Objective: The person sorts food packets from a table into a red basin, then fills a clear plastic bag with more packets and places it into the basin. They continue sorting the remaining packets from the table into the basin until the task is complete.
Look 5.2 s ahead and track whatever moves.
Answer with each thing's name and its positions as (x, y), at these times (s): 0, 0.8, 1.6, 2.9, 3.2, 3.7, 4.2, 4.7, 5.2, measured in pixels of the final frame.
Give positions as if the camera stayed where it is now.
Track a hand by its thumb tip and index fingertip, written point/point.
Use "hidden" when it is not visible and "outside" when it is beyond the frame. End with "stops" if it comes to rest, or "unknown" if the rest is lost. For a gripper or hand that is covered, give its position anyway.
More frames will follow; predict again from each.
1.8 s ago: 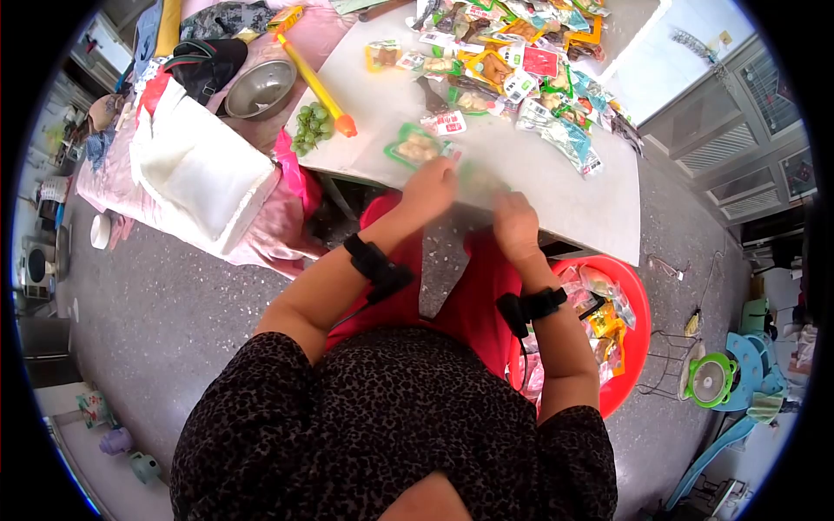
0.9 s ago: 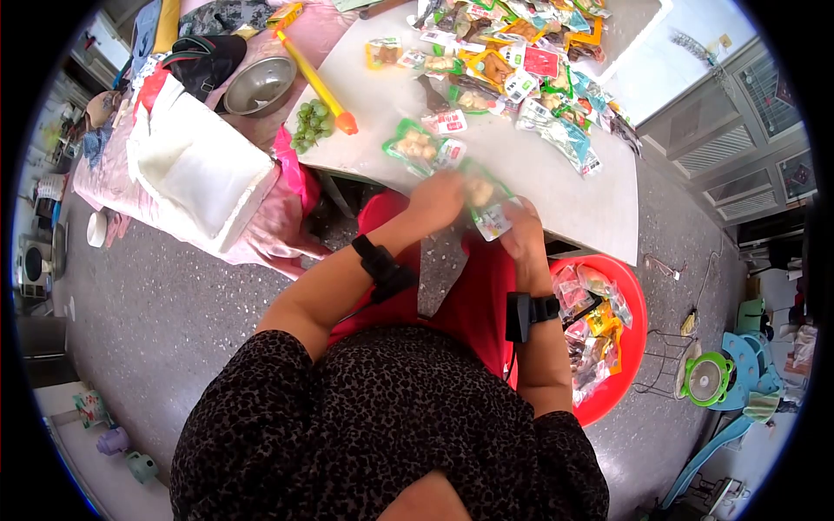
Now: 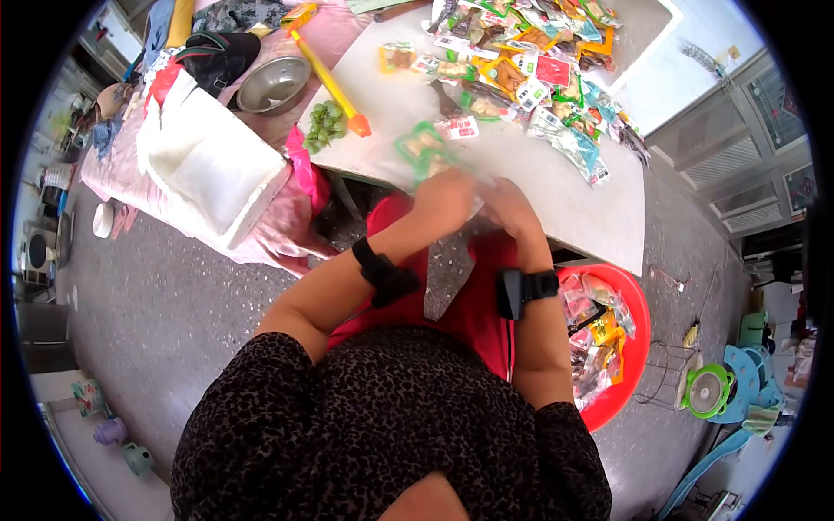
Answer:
green snack packet: (442, 169) (418, 156) (415, 151) (415, 151) (415, 151) (415, 151) (415, 151) (415, 151) (405, 158)
green snack packet: (486, 107) (486, 107) (495, 102) (529, 183) (523, 189) (520, 187) (519, 261) (516, 244) (517, 208)
left hand: (469, 191)/(466, 188) (458, 190)/(464, 178) (488, 120)/(488, 115) (507, 188)/(507, 191) (520, 199)/(531, 187) (517, 206)/(529, 186) (495, 271)/(511, 270) (468, 183)/(463, 150) (460, 205)/(452, 176)
right hand: (478, 189)/(478, 189) (442, 180)/(435, 168) (521, 185)/(521, 178) (546, 207)/(542, 200) (538, 219)/(538, 214) (549, 222)/(533, 212) (508, 256)/(486, 254) (541, 248)/(524, 228) (533, 217)/(533, 208)

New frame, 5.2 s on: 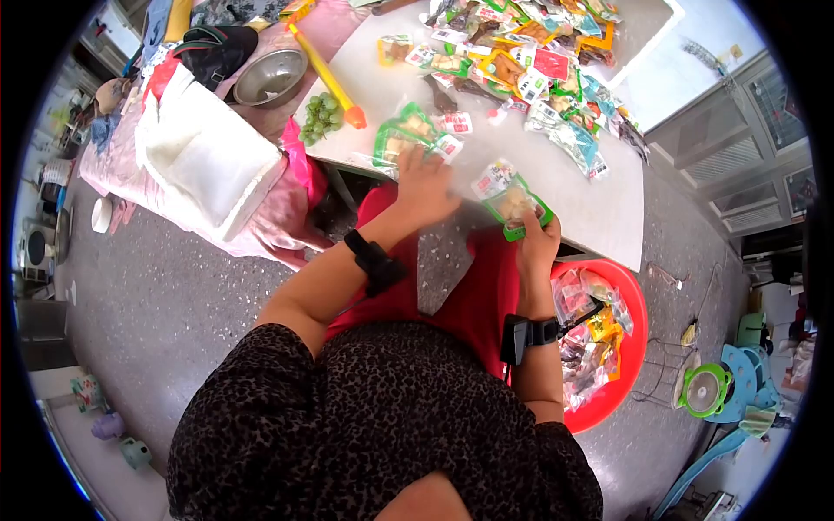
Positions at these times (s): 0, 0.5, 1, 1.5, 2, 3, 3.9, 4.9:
clear plastic zip bag: (412, 145) (409, 145) (409, 140) (411, 142) (413, 143) (425, 153) (431, 158) (598, 325)
green snack packet: (397, 148) (392, 147) (396, 146) (395, 144) (398, 144) (401, 146) (413, 156) hidden
green snack packet: (512, 201) (500, 198) (493, 192) (490, 185) (479, 181) (441, 159) (437, 158) hidden
left hand: (455, 197)/(447, 168) (451, 185)/(445, 178) (455, 183)/(456, 170) (452, 190)/(452, 179) (459, 186)/(460, 180) (475, 204)/(472, 197) (463, 196)/(468, 185) (530, 284)/(535, 271)
right hand: (529, 210)/(530, 201) (517, 200)/(514, 191) (505, 187)/(503, 182) (505, 179)/(501, 173) (485, 171)/(482, 163) (471, 177)/(467, 164) (492, 194)/(489, 190) (550, 231)/(541, 234)

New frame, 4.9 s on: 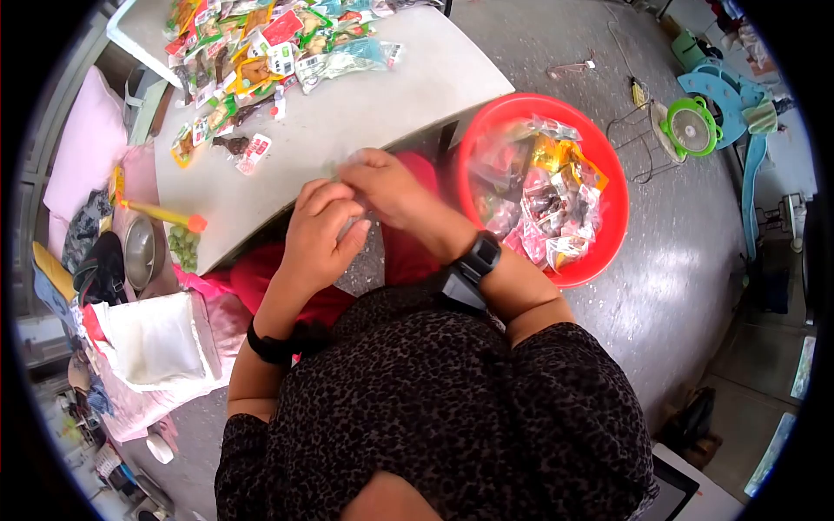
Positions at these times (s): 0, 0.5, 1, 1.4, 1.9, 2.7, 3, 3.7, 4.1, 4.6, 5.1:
clear plastic zip bag: (493, 176) (506, 191) (498, 202) (498, 202) hidden hidden hidden hidden hidden hidden hidden
clear plastic zip bag: hidden hidden hidden hidden hidden (157, 356) (191, 305) (278, 302) (275, 299) (279, 301) (269, 287)
left hand: (360, 222)/(352, 210) (337, 246)/(334, 244) (329, 268)/(328, 266) (327, 265)/(326, 264) (206, 301)/(199, 298) (166, 348)/(168, 350) (196, 332)/(193, 333) (265, 329)/(260, 323) (291, 269)/(291, 275) (290, 268)/(292, 273) (284, 272)/(283, 271)
right hand: (343, 163)/(343, 172) (530, 139)/(528, 146) (535, 222)/(536, 222) (516, 182)/(521, 185) (378, 184)/(375, 171) (378, 182)/(377, 172) (364, 178)/(364, 168) (297, 265)/(301, 262) (293, 277)/(293, 274) (298, 275)/(298, 273) (289, 268)/(289, 270)

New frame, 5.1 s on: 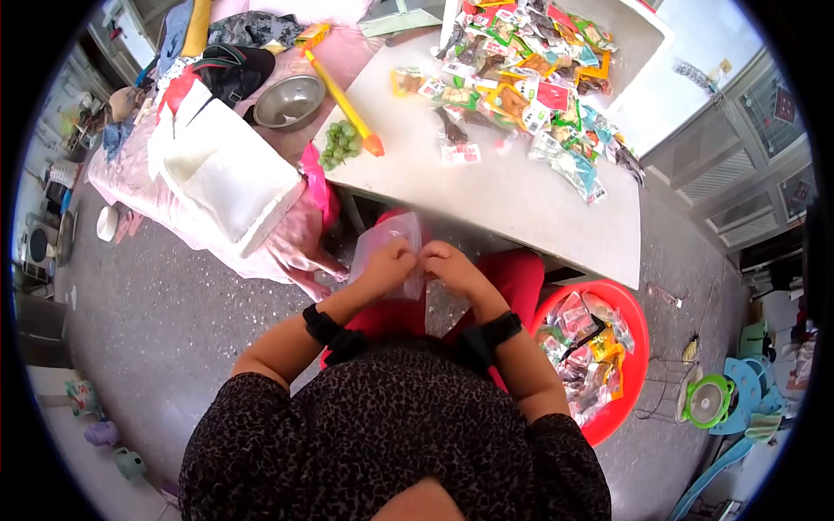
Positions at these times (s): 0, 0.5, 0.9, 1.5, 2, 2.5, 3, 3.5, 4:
clear plastic zip bag: (388, 254) (372, 214) (392, 164) (435, 151) (433, 157) (434, 160) (451, 164) (457, 176) (455, 175)
clear packet of dark meat with red label: (455, 135) (455, 135) (454, 135) (514, 197) (514, 200) (522, 213) (502, 199) (485, 193) (470, 174)
left hand: (409, 257)/(409, 255) (371, 227)/(369, 217) (387, 190)/(391, 171) (454, 184)/(455, 180) (456, 190)/(456, 185) (469, 187)/(467, 187) (488, 198)/(492, 192) (497, 208)/(497, 208) (497, 207)/(498, 203)
right hand: (422, 260)/(418, 260) (464, 158)/(467, 146) (448, 156)/(453, 146) (520, 226)/(526, 211) (531, 215)/(536, 211) (544, 222)/(551, 224) (525, 204)/(523, 204) (516, 212)/(512, 213) (523, 206)/(526, 199)

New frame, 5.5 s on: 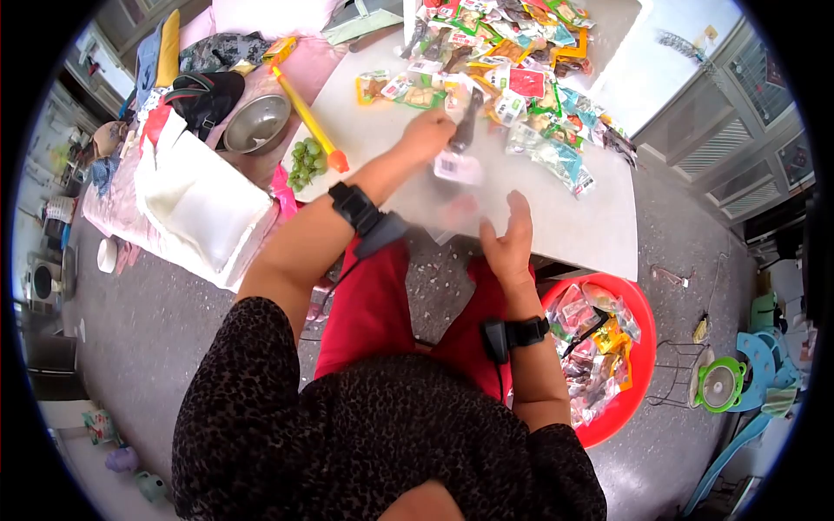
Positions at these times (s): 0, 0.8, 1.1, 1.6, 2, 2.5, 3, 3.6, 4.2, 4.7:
clear plastic zip bag: (430, 204) (424, 182) (437, 190) (435, 198) (431, 202) (422, 181) (428, 175) stops
clear packet of dark meat with red label: (447, 198) (442, 183) (445, 191) (427, 183) (422, 179) (427, 173) (432, 164) (445, 162) stops
clear packet of dark meat with red label: (463, 133) (537, 242) (525, 246) (489, 223) (457, 213) (416, 187) (417, 182) (427, 175) stops
left hand: (451, 127)/(450, 133) (454, 228)/(453, 216) (471, 218)/(467, 224) (483, 225)/(476, 225) (481, 236)/(475, 238) (474, 208)/(473, 207) (469, 208)/(472, 194) (462, 216)/(464, 203) stops
right hand: (492, 218)/(509, 197) (549, 264)/(550, 257) (539, 267)/(540, 258) (502, 234)/(497, 227) (495, 237)/(490, 242) (479, 204)/(472, 198) (580, 208)/(580, 204) (635, 176)/(645, 158) (598, 149)/(610, 134) (607, 122)/(614, 126)

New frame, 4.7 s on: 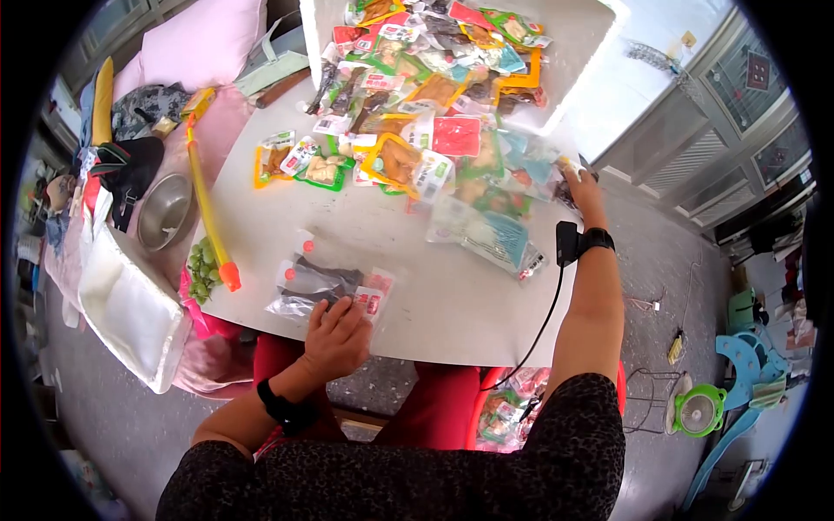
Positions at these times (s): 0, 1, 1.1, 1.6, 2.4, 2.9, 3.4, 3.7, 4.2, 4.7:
clear plastic zip bag: (328, 287) (303, 309) (303, 315) (297, 323) (297, 323) (304, 316) (305, 319) (297, 336) (294, 353) (292, 349)
clear packet of dark meat with red label: (339, 275) (310, 301) (310, 307) (304, 315) (304, 315) (314, 307) (316, 312) (306, 329) (287, 338) (299, 343)
clear packet of dark meat with red label: (325, 288) (299, 311) (299, 317) (291, 330) (291, 330) (293, 323) (292, 326) (284, 343) (279, 365) (283, 361)
clear packet of dark meat with red label: (566, 191) (514, 269) (518, 272) (461, 334) (437, 368) (437, 357) (406, 355) (398, 355) (346, 344) (307, 320)
clear packet of dark meat with white label: (585, 173) (522, 248) (527, 256) (504, 319) stops
left hand: (363, 339)/(363, 328) (350, 364)/(348, 352) (347, 369)/(346, 355) (372, 374)/(370, 344) (378, 395)/(379, 365) (364, 363)/(358, 327) (356, 353)/(365, 331) (353, 372)/(367, 346) (357, 391)/(354, 382) (358, 390)/(357, 380)
right hand: (564, 171)/(573, 172) (517, 276)/(530, 256) (522, 276)/(537, 260) (476, 344)/(455, 332) (465, 410)/(468, 398) (462, 385)/(464, 377) (442, 374)/(438, 365) (427, 369)/(422, 362) (380, 363)/(370, 359) (370, 352)/(370, 352)

